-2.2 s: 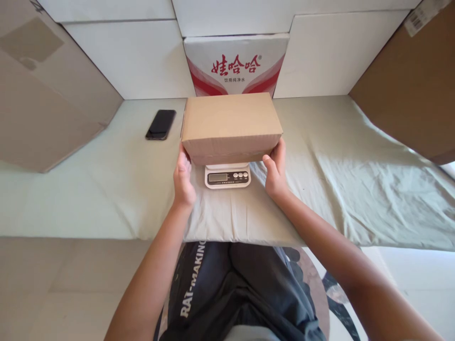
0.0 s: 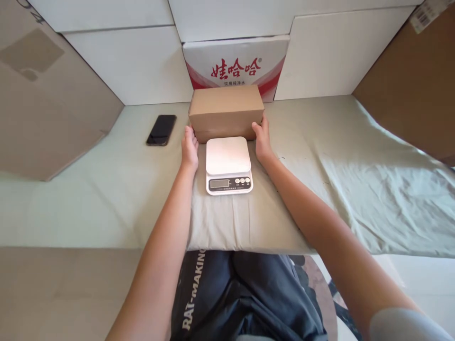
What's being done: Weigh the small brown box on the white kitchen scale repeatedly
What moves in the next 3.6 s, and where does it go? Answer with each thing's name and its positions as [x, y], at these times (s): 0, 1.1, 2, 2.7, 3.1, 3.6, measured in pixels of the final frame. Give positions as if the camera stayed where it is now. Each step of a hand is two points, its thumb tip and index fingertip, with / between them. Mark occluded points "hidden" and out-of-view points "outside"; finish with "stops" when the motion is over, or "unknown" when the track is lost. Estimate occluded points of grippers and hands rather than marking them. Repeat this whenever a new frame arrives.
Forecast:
small brown cardboard box: [227, 113] [229, 113] [232, 126] [231, 131] stops
left hand: [184, 124]/[197, 118] [175, 126]/[190, 119] [172, 165]/[191, 143] [164, 132]/[190, 128] [160, 140]/[182, 135] [170, 143]/[185, 151]

